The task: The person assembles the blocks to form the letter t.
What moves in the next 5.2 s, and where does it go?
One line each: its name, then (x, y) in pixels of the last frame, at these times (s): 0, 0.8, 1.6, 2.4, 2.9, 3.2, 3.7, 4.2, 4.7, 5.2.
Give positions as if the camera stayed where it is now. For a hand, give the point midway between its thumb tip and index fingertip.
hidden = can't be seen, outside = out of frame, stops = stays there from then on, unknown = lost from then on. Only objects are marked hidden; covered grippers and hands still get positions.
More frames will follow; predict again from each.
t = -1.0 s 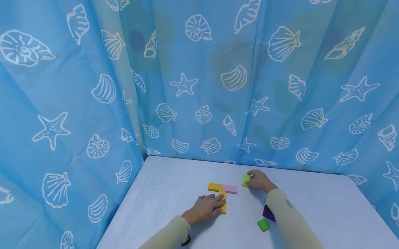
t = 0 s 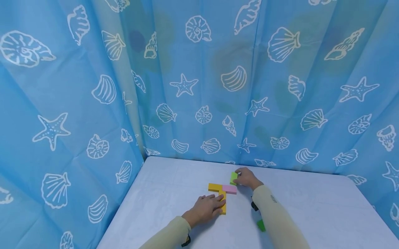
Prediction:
light green rectangular block: (234, 178) (225, 178) stops
right hand: (236, 175) (227, 175) (225, 176) (225, 176) (225, 176) (225, 176) (226, 175) (235, 177) (246, 182) (254, 188)

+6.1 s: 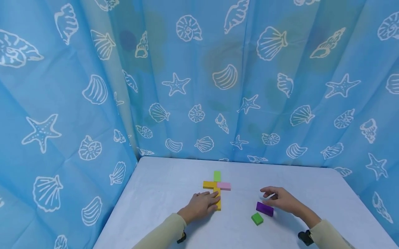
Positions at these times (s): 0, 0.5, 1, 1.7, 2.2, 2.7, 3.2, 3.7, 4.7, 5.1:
green square block: (257, 219) (257, 219) (257, 219) (254, 219) (251, 220) (246, 222) (241, 224) (238, 224) (226, 218) (223, 217)
right hand: (262, 195) (261, 202) (258, 206) (254, 215) (248, 217) (245, 219) (241, 221) (239, 221) (229, 215) (227, 214)

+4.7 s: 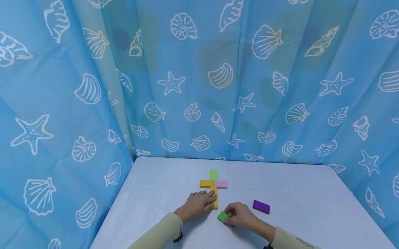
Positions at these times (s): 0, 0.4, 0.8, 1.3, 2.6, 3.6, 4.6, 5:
right hand: (226, 214) (224, 213) (222, 212) (220, 211) (222, 210) (242, 199) (258, 199) (260, 205)

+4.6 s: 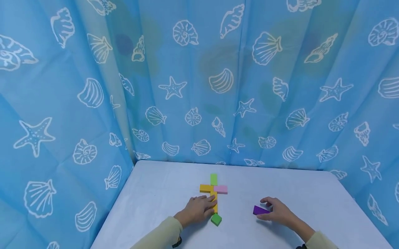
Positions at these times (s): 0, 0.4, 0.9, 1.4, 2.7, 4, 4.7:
purple rectangular block: (261, 212) (260, 214) (257, 215) (252, 216) (238, 219) (233, 220) hidden
right hand: (259, 205) (260, 211) (257, 212) (252, 213) (241, 216) (237, 217) unknown

